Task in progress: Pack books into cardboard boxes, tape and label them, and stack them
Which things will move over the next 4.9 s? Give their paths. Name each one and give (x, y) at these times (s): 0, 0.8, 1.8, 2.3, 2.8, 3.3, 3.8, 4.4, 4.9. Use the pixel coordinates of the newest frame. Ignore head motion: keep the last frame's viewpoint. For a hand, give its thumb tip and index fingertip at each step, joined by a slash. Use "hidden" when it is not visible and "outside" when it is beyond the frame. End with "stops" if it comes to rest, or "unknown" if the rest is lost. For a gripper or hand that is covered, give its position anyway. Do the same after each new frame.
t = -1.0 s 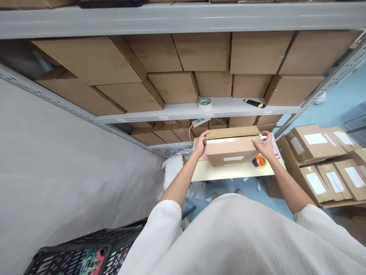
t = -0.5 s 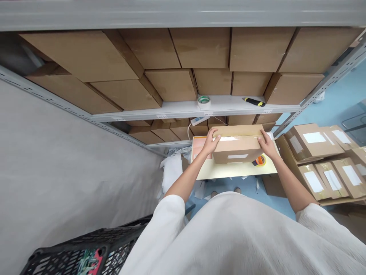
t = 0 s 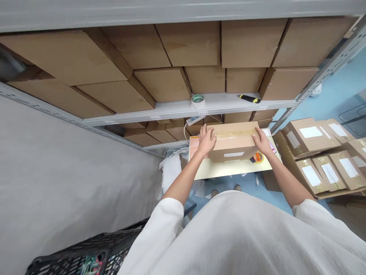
blue and orange tape dispenser: (257, 157) (256, 155) (268, 146) (252, 123) (241, 126) (244, 125) (249, 123) (257, 125) (261, 125)
left hand: (216, 135)/(216, 130) (240, 145)/(238, 133) (240, 145)/(238, 133) (235, 146)/(236, 135) (233, 146)/(233, 138) stops
right hand: (253, 135)/(254, 127) (260, 159)/(256, 157) (270, 151)/(269, 152) (262, 124)/(256, 124) (250, 127)/(250, 122) (251, 132)/(255, 121) (249, 132)/(260, 121) (255, 135)/(257, 125) (256, 135)/(258, 128)

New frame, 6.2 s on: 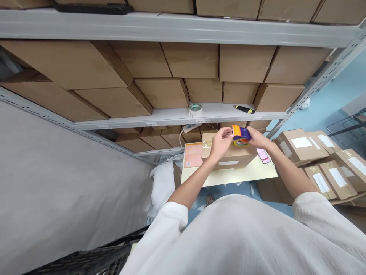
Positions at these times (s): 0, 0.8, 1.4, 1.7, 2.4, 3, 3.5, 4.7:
blue and orange tape dispenser: (241, 135) (240, 136) (237, 137) (231, 137) (228, 136) (228, 137) (227, 139) (273, 140)
left hand: (233, 135)/(232, 130) (229, 136)/(223, 132) (227, 136)/(218, 133) (218, 137)/(207, 135) (196, 142)/(187, 142) (204, 146)/(198, 145) (216, 153)/(212, 134) (214, 151)/(211, 135)
right hand: (243, 141)/(246, 135) (245, 141)/(246, 136) (243, 141)/(243, 137) (236, 142)/(238, 136) (234, 141)/(234, 134) (235, 142)/(234, 135) (234, 144)/(232, 137) (275, 146)/(278, 140)

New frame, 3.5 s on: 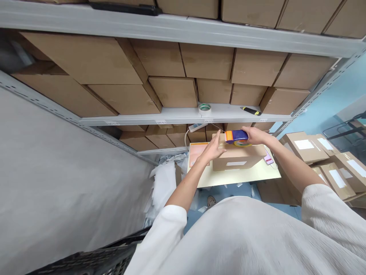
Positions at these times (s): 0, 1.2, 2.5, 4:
blue and orange tape dispenser: (237, 137) (282, 140) (272, 143) (275, 161)
right hand: (244, 143)/(242, 136) (281, 146)/(284, 141) (274, 148)/(271, 141) (270, 156)/(272, 162)

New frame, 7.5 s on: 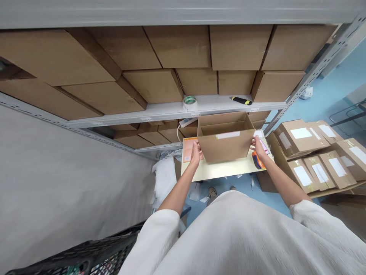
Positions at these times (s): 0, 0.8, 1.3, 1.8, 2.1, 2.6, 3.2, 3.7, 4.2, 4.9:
pink book with orange edge: (189, 150) (189, 150) (189, 150) (189, 150) (189, 150) (189, 150) (189, 150) (191, 149) (185, 143) (165, 124)
left hand: (194, 141)/(202, 142) (210, 136)/(216, 132) (213, 158)/(208, 144) (215, 164)/(210, 143) (216, 164)/(210, 142) (207, 155)/(204, 140) (184, 154)/(182, 153) (188, 156)/(184, 155) unknown
right hand: (256, 136)/(248, 138) (244, 130)/(239, 129) (247, 139)/(245, 130) (241, 136)/(239, 122) (239, 135)/(237, 123) (237, 136)/(238, 123) (237, 134)/(239, 122) (236, 135)/(240, 123) (235, 134)/(238, 122) (238, 134)/(237, 123)

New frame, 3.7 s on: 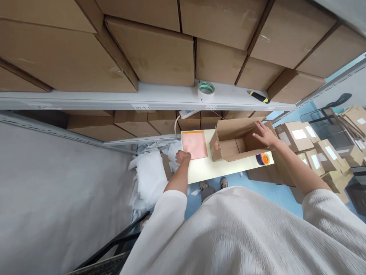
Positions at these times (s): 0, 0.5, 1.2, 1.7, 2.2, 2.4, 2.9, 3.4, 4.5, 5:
cardboard box with white label: (239, 141) (238, 138) (239, 138) (241, 145) (248, 140) (251, 141) (246, 142) (245, 141) (241, 143) (239, 143)
pink book with orange edge: (194, 144) (198, 140) (210, 125) (258, 137) (253, 145) (253, 145) (253, 145) (253, 145) hidden hidden
right hand: (253, 134)/(254, 122) (251, 133)/(252, 120) (253, 134)/(250, 121) (261, 130)/(255, 126) (265, 129)/(259, 127) (273, 124)/(268, 122) (262, 128)/(258, 122) (260, 124)/(257, 120) (256, 135)/(254, 131) (265, 143)/(261, 141)

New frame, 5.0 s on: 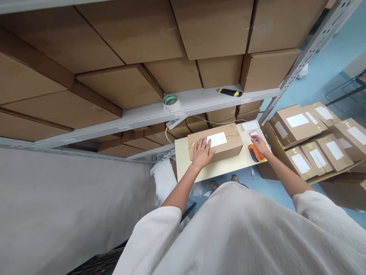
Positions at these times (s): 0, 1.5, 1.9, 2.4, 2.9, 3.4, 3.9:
blue and orange tape dispenser: (256, 154) (243, 126) (221, 130) (224, 129) (229, 131) (226, 132) (214, 136)
left hand: (214, 150)/(211, 139) (214, 150)/(211, 139) (215, 150)/(213, 139) (215, 150)/(213, 140) (205, 140)/(206, 136) (215, 133)/(207, 130) (189, 142)/(179, 139)
right hand: (252, 139)/(250, 137) (250, 133)/(245, 130) (226, 132)/(222, 128) (225, 138)/(226, 130) (230, 141)/(228, 131) (230, 142)/(226, 132) (219, 144)/(217, 136)

